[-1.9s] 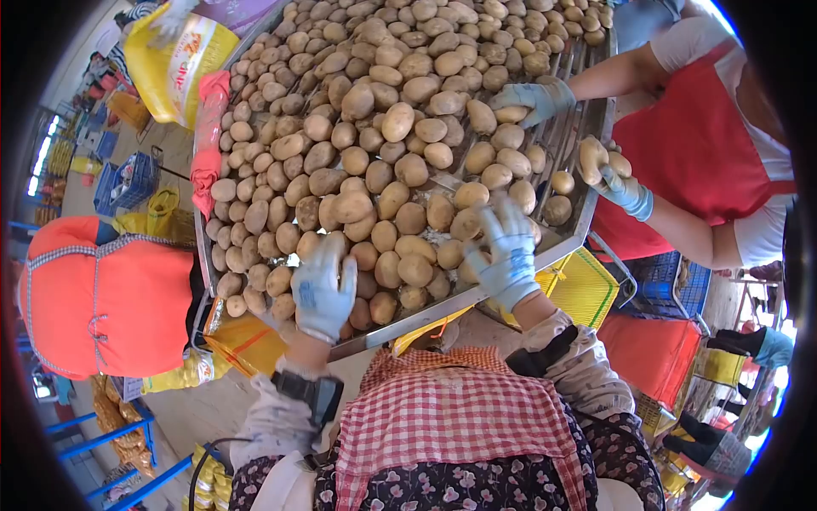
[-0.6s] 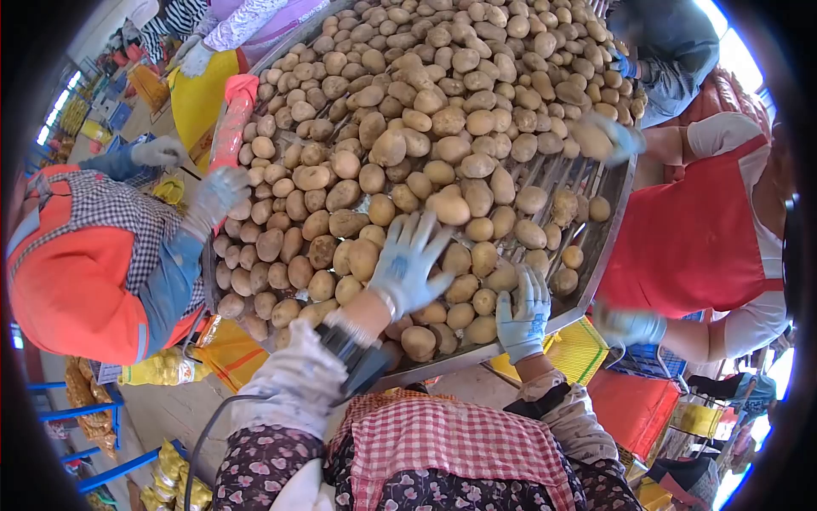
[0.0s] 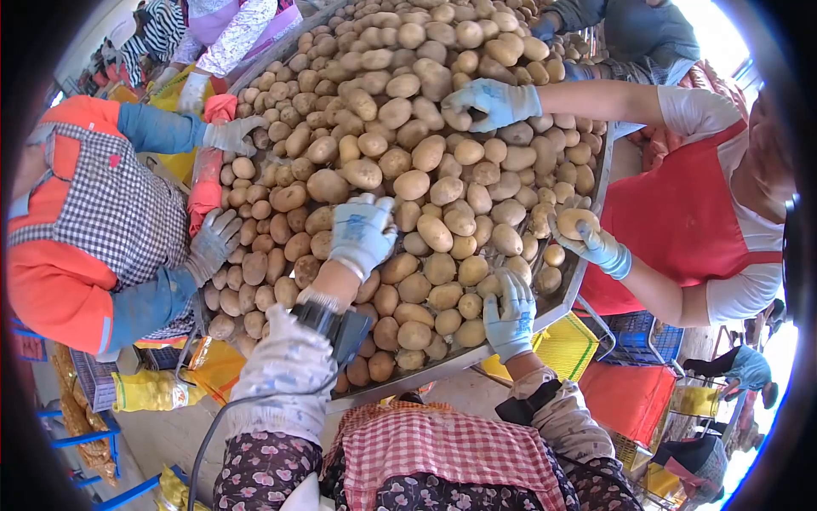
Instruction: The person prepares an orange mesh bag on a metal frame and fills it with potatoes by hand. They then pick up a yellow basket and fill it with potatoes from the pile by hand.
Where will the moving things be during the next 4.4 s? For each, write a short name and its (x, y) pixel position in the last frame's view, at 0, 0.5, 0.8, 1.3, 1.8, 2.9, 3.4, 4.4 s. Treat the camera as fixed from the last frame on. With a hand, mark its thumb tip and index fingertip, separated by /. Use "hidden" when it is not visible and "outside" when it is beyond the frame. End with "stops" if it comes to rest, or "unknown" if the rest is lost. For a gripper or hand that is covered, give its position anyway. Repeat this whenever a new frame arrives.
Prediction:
handful of small potatoes: hidden hidden hidden hidden hidden (380, 362) (358, 342) (374, 368)
left hand: (390, 226)/(386, 201) (376, 328)/(345, 284) (331, 347)/(293, 312) (274, 349)/(243, 335) (224, 339)/(212, 320) (276, 320)/(268, 301) (283, 294)/(259, 260) (230, 297)/(225, 274)
right hand: (492, 297)/(501, 271) (463, 287)/(442, 281) (438, 276)/(430, 281) (439, 289)/(440, 267) (525, 325)/(491, 306) (363, 341)/(353, 332) (346, 311)/(338, 302) (363, 328)/(351, 319)

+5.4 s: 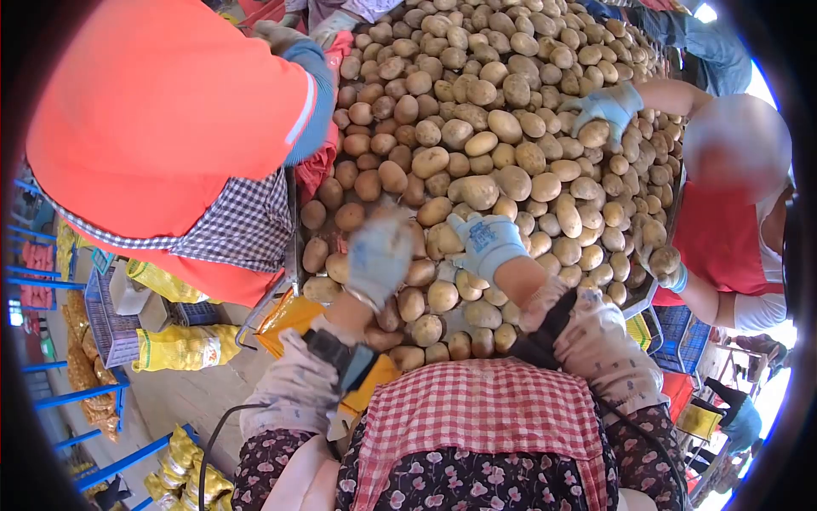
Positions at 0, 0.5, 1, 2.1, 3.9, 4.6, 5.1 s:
handful of small potatoes: (505, 287) (485, 267) (525, 238) (531, 253) (608, 284) (624, 391) (663, 410)
left hand: (416, 235)/(403, 202) (387, 173)/(372, 159) (420, 190)/(408, 183) (532, 262)/(549, 228) (452, 273)/(447, 230) (493, 297)/(496, 262) (500, 291)/(495, 259)
right hand: (456, 261)/(456, 221) (472, 231)/(482, 209) (533, 252)/(538, 209) (542, 223)/(513, 214) (637, 284)/(620, 263) (645, 392)/(632, 373) (675, 417)/(670, 401)

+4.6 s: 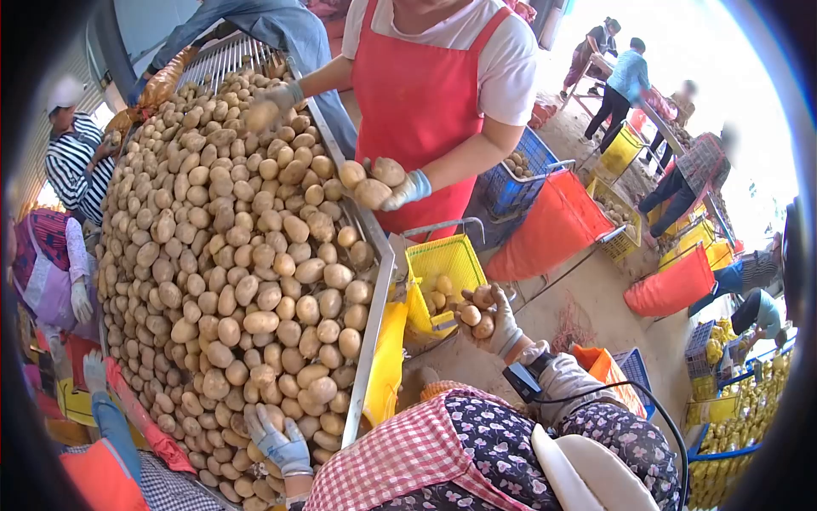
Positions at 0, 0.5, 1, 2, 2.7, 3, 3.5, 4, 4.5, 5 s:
handful of small potatoes: (477, 312) (550, 245) hidden hidden hidden hidden hidden hidden hidden hidden
large round potato: hidden hidden hidden (234, 416) (234, 416) (234, 416) (219, 426) (203, 437) (204, 417) (225, 417)
large oval potatoes: hidden hidden hidden hidden hidden hidden hidden (229, 362) (237, 379) (265, 394)
left hand: (287, 420)/(258, 406) (284, 413)/(255, 406) (288, 418)/(257, 409) (273, 455)/(237, 455) (268, 458)/(251, 451) (258, 455)/(234, 443) (234, 401)/(218, 394) (196, 436)/(202, 413) (195, 418)/(207, 392) (207, 417)/(215, 391)
right hand: (496, 284)/(464, 293) (569, 229)/(546, 231) (550, 169)/(545, 172) (323, 427)/(283, 413) (210, 410)/(177, 382) (261, 429)/(240, 422) (232, 381)/(217, 359) (208, 345)/(210, 348) (242, 345)/(219, 363) (253, 359)/(243, 386)

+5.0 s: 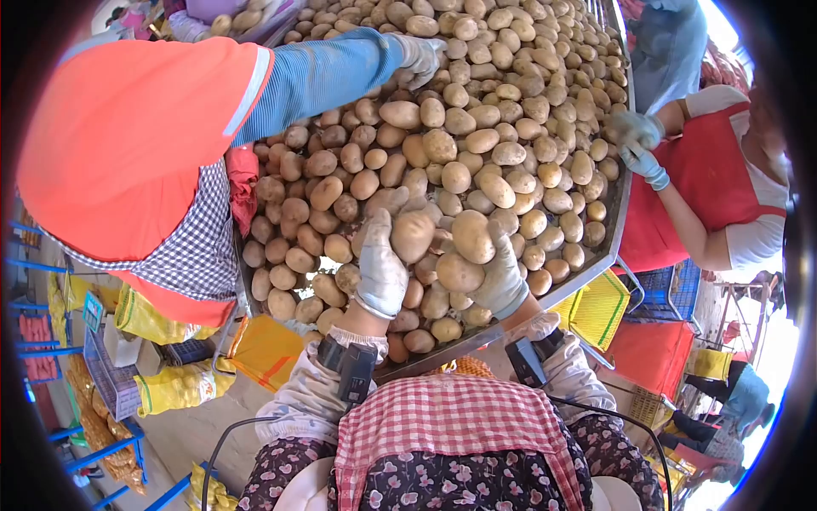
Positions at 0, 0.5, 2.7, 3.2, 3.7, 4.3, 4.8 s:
large round potato: (412, 235) (483, 252) hidden hidden hidden hidden hidden
large oval potatoes: (466, 253) (501, 270) hidden hidden (565, 373) (565, 383) (579, 391)
left hand: (373, 210)/(406, 196) (491, 259)/(481, 224) unknown
right hand: (499, 219)/(447, 223) (532, 239)/(484, 235) unknown

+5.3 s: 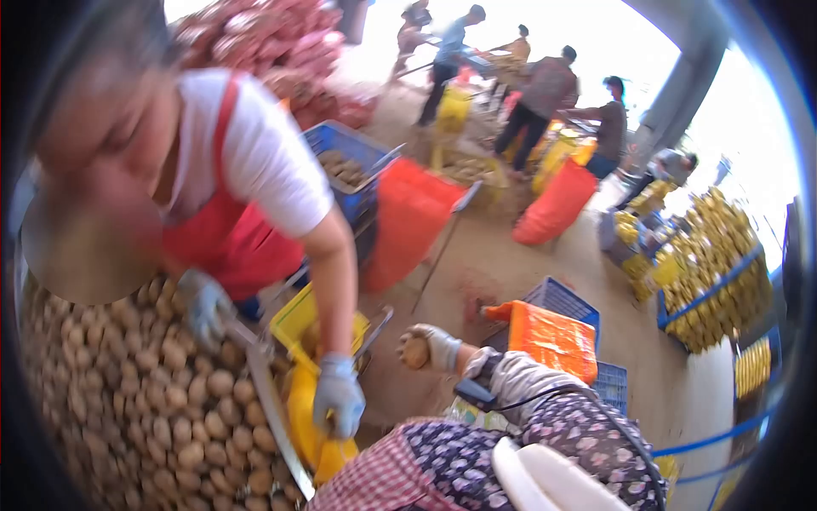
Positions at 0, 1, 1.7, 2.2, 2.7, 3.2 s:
large oval potatoes: (415, 351) (372, 314) hidden hidden hidden hidden
yellow mesh bag on metal frame: (306, 327) (306, 327) (324, 329) (324, 323) (310, 323) (305, 325)
left hand: (237, 500)/(212, 507) (303, 432)/(301, 422) (293, 365)/(288, 366) (323, 357)/(328, 363) (297, 347)/(306, 352) (298, 358)/(301, 372)
right hand: (413, 326)/(404, 334) (356, 313)/(352, 317) (384, 330)/(368, 309) (379, 319)/(381, 316) (377, 307)/(376, 309) (294, 254)/(317, 274)

